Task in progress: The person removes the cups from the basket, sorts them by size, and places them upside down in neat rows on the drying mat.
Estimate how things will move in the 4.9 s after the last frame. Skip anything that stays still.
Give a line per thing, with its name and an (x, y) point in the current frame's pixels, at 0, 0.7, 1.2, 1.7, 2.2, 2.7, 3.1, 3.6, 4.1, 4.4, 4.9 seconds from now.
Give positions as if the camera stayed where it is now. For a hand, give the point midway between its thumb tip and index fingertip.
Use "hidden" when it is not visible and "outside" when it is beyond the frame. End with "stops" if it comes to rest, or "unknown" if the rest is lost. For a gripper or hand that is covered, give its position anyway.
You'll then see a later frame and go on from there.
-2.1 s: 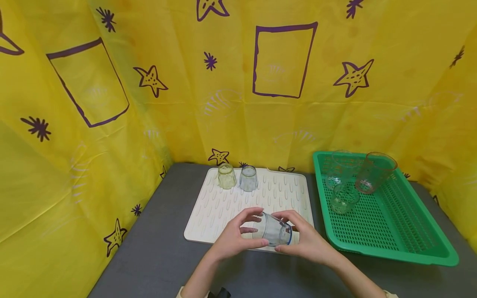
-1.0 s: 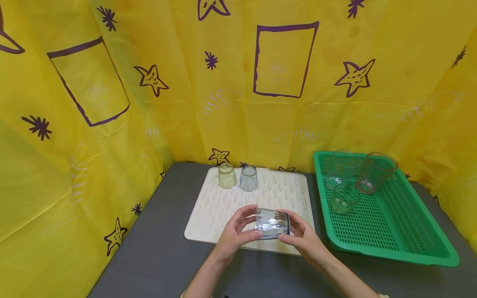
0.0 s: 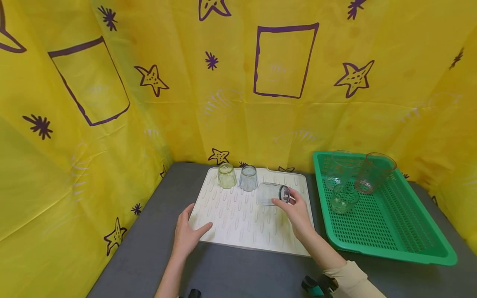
small blue-gray cup: (273, 195) (272, 181) stops
left hand: (199, 216) (196, 226) stops
right hand: (278, 195) (274, 178) (269, 176) (268, 174) (273, 172) (281, 172) (306, 174) (336, 179) (350, 187) (348, 194) (346, 195)

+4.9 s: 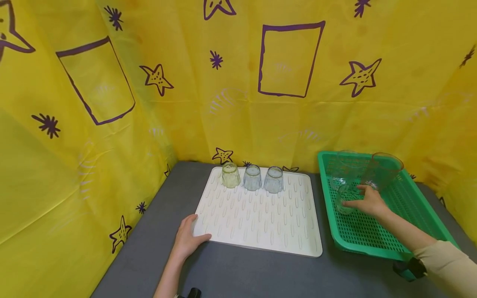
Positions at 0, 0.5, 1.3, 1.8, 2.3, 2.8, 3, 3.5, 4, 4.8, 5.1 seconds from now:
small yellow-green cup: (349, 199) (350, 198) (354, 188) (337, 183) (302, 191) (285, 204) (281, 208) (279, 212) (274, 208) (277, 212) (279, 217)
right hand: (352, 196) (353, 193) (357, 179) (340, 175) (304, 185) (281, 199) (277, 204) (275, 208) (277, 213) (275, 217) (275, 222)

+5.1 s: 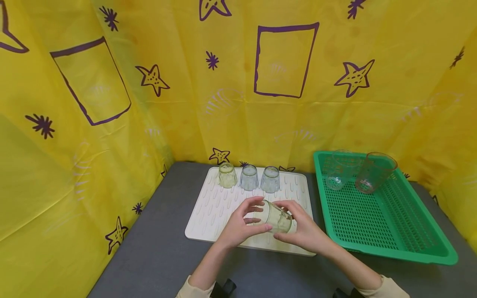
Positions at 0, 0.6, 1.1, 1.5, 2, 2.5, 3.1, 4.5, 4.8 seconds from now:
small yellow-green cup: (275, 217) (272, 211) (273, 212) (274, 209) (281, 196) (293, 185) stops
left hand: (264, 212) (258, 208) (258, 209) (252, 208) (210, 207) (197, 217) (194, 219) stops
right hand: (271, 222) (276, 212) (274, 213) (275, 209) (285, 195) (292, 185) (292, 180) (309, 159) (341, 156)

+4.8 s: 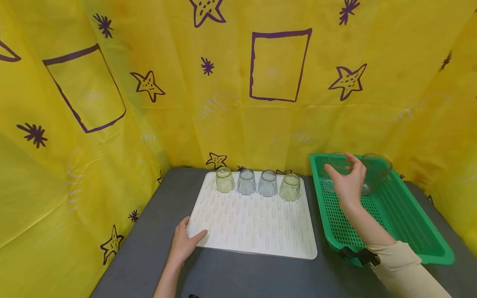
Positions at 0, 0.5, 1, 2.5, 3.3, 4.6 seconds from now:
tall pink cup: (374, 172) (374, 172) (374, 172) (378, 173) (360, 173) (288, 202)
left hand: (192, 226) (192, 226) (192, 228) (192, 227) (193, 227) (241, 212)
right hand: (336, 158) (378, 158) (383, 163) (387, 161) (372, 159) (291, 190)

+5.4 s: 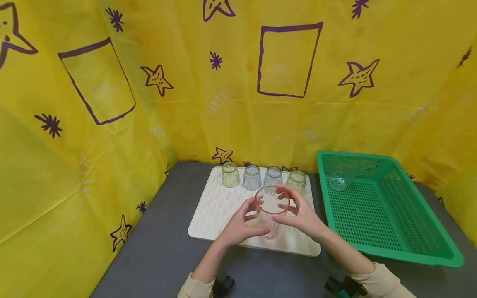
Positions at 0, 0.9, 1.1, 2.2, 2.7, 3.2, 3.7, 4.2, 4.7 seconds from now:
tall pink cup: (271, 211) (265, 212) (263, 211) (268, 213) (271, 222) (271, 219) (270, 217) (266, 218) (255, 204)
left hand: (263, 214) (261, 213) (259, 211) (247, 211) (252, 215) (247, 214) (245, 212) (242, 212) (213, 204)
right hand: (273, 202) (274, 208) (273, 213) (272, 222) (273, 228) (276, 222) (279, 217) (275, 218) (265, 203)

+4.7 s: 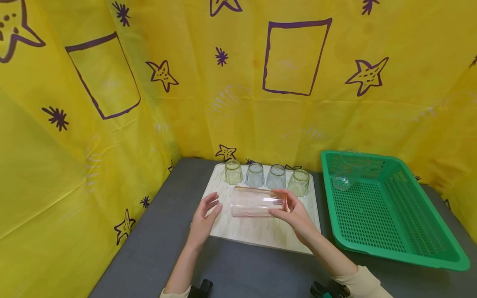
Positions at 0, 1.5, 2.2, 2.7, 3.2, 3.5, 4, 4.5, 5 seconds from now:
tall pink cup: (258, 202) (228, 199) (222, 197) stops
left hand: (216, 201) (198, 214) (200, 217) stops
right hand: (268, 201) (229, 190) (216, 189) (215, 192) (222, 191) (234, 187) (275, 169) (325, 154) (362, 156)

